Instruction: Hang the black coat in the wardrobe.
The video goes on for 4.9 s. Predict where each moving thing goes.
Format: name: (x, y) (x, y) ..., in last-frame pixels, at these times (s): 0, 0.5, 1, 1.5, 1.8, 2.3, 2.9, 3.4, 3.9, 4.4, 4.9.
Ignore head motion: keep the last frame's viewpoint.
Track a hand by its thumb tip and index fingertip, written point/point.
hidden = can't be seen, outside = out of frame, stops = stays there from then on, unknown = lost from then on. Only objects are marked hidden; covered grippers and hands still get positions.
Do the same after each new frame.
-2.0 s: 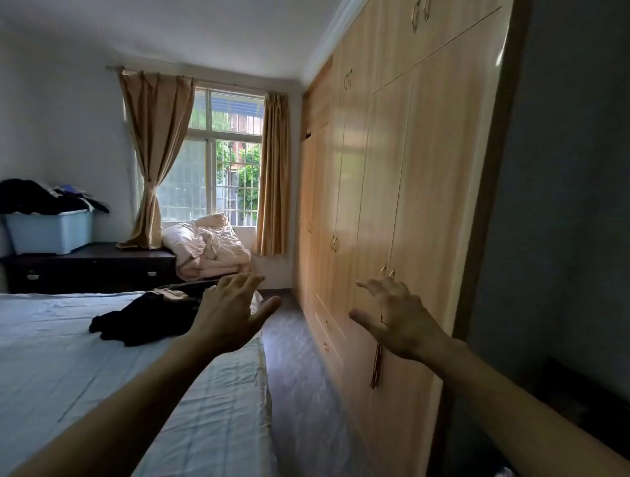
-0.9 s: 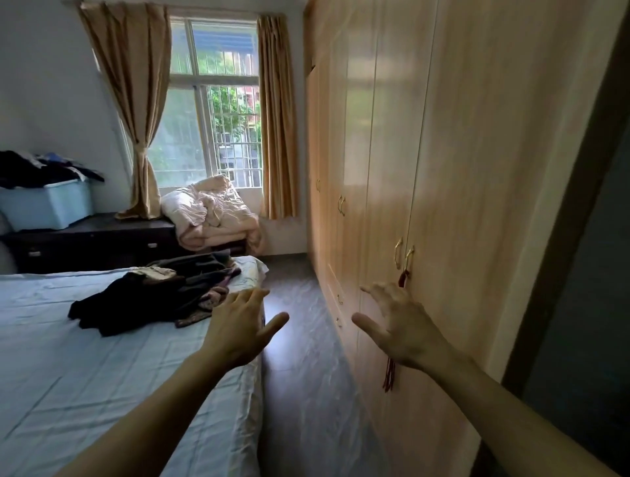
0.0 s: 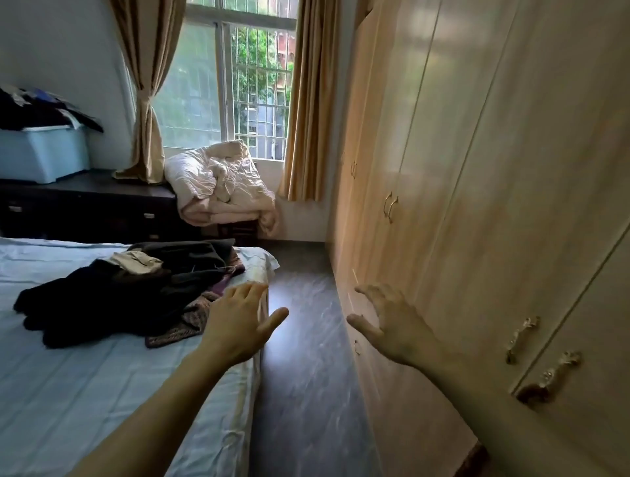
left hand: (286, 309)/(266, 285) (309, 234)/(289, 226) (297, 213)/(282, 211) (283, 193)/(272, 194) (279, 189)/(266, 190) (255, 178)/(241, 181) (216, 173)/(201, 177) (197, 190)/(185, 194) (217, 188)/(211, 192) (229, 195)/(226, 200) (208, 198)/(212, 210)
right hand: (348, 312)/(356, 283) (339, 234)/(342, 221) (318, 213)/(321, 204) (302, 191)/(305, 186) (291, 187)/(291, 182) (263, 177)/(259, 173) (220, 173)/(214, 169) (197, 184)/(186, 184) (208, 184)/(196, 185) (216, 192)/(205, 193) (191, 201)/(182, 204)

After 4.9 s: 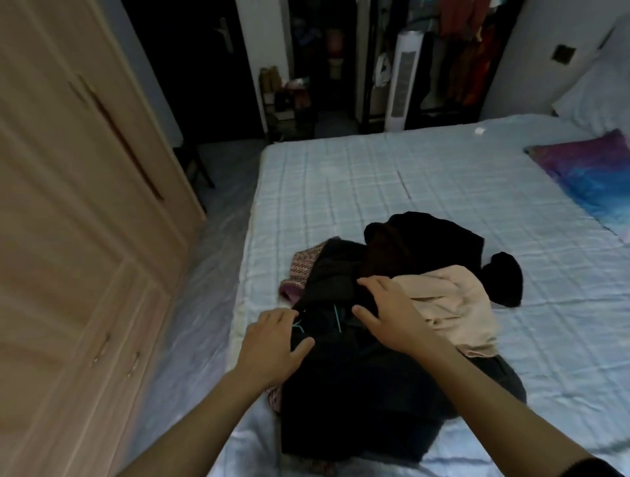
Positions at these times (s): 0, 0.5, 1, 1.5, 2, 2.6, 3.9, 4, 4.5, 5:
black coat on teal hanger: (359, 379) (359, 379) (359, 379) (359, 379) (359, 379) (368, 362) (382, 310) (384, 304) (406, 274) (390, 289)
left hand: (315, 337)/(297, 314) (293, 324)/(276, 310) (296, 323)/(274, 313) (306, 328)/(289, 328) (309, 330)/(285, 330) (315, 333)/(285, 334) (358, 260)/(346, 216) (366, 254)/(361, 202) (388, 193)/(416, 112) (323, 177)/(366, 26)
right hand: (354, 305)/(361, 277) (316, 305)/(315, 280) (326, 287)/(318, 270) (322, 283)/(309, 279) (319, 290)/(300, 293) (319, 300)/(295, 302) (391, 217)/(376, 200) (406, 204)/(392, 186) (469, 144)/(466, 110) (466, 105)/(474, 35)

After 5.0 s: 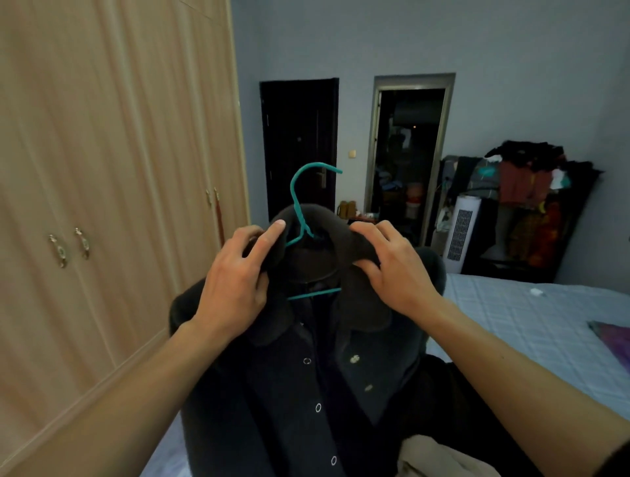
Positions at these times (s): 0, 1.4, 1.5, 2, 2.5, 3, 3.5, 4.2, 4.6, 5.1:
black coat on teal hanger: (310, 374) (124, 312) (106, 310) outside outside outside outside hidden outside outside
left hand: (258, 275)/(277, 219) outside outside outside outside outside unknown
right hand: (353, 258)/(350, 227) (150, 192)/(122, 141) (139, 191)/(110, 140) outside outside outside unknown

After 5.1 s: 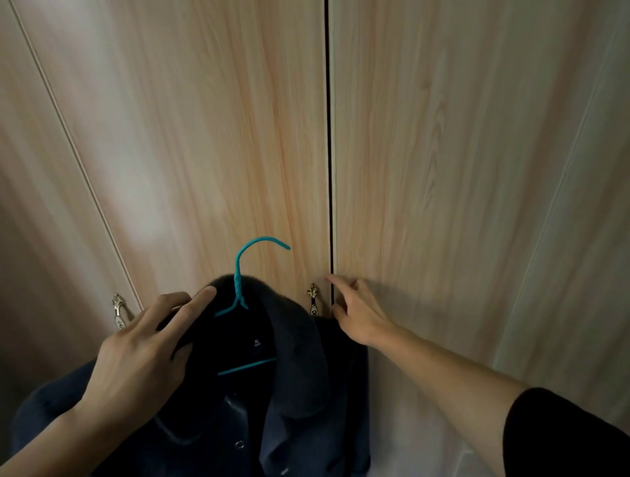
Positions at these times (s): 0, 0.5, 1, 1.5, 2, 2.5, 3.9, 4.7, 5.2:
black coat on teal hanger: (236, 408) outside outside outside outside outside (417, 314) outside outside
light wood wardrobe door: (438, 231) (473, 261) (581, 290) outside outside stops
light wood wardrobe door: (212, 177) (212, 177) (212, 177) (212, 177) (212, 177) (212, 177) (214, 105) outside hidden
left hand: (190, 338)/(208, 290) (180, 395)/(216, 330) (286, 436)/(335, 360) (428, 420)/(492, 359) (436, 390)/(502, 326) (356, 351)/(393, 284) (383, 193)/(356, 163) (318, 317)/(241, 276) outside
right hand: (334, 302)/(326, 272) (382, 370)/(367, 335) outside/(529, 453) outside outside (489, 389)/(488, 326) (452, 223)/(459, 190) (465, 305)/(476, 232) (293, 394)/(311, 278)

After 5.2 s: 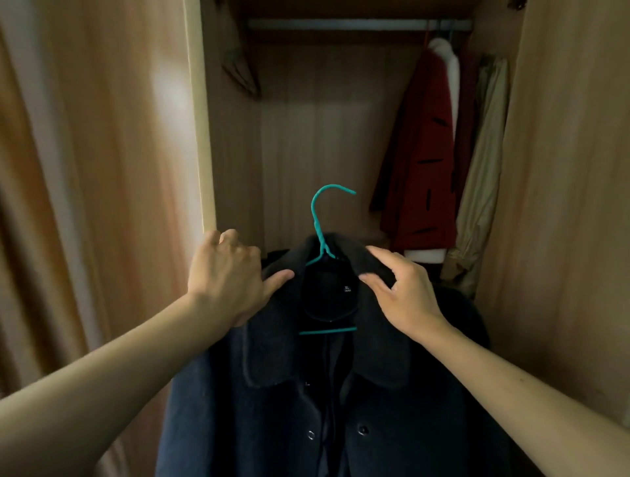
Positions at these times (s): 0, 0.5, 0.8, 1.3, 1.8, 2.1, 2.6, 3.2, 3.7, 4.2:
black coat on teal hanger: (330, 384) (262, 389) (270, 386) (318, 358) (362, 286) (359, 276) (367, 312) (400, 357) (385, 343) (365, 267)
light wood wardrobe door: (202, 197) (148, 185) (165, 161) stops
left hand: (295, 269)/(251, 265) (200, 281)/(160, 285) (226, 298)/(222, 257) (264, 266)/(270, 218) (321, 204)/(334, 164) (335, 203)/(337, 177) (357, 242)/(331, 204) (407, 297)/(371, 246) (332, 276)/(327, 242) (319, 199)/(324, 178)
right hand: (362, 273)/(367, 244) (296, 276)/(300, 246) (306, 270)/(310, 240) (353, 242)/(362, 209) (398, 187)/(404, 161) (388, 195)/(388, 173) (341, 224)/(368, 235) (395, 287)/(389, 269) (420, 276)/(391, 253) (412, 206)/(403, 179)

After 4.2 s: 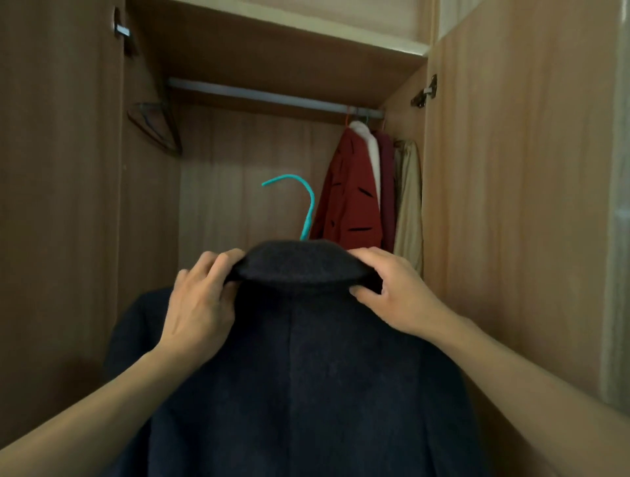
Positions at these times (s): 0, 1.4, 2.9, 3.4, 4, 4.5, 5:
black coat on teal hanger: (295, 374) (303, 182) (342, 213) (346, 224) (351, 226) (340, 237) (338, 261)
left hand: (232, 281)/(241, 253) (283, 135)/(286, 123) (335, 191)/(322, 175) (343, 226)/(334, 207) (345, 228)/(341, 210) (334, 231)/(330, 214) (332, 246)/(325, 225)
right hand: (349, 288)/(337, 255) (333, 136)/(327, 123) (335, 201)/(336, 175) (341, 232)/(342, 206) (346, 233)/(347, 209) (342, 244)/(343, 219) (339, 265)/(343, 237)

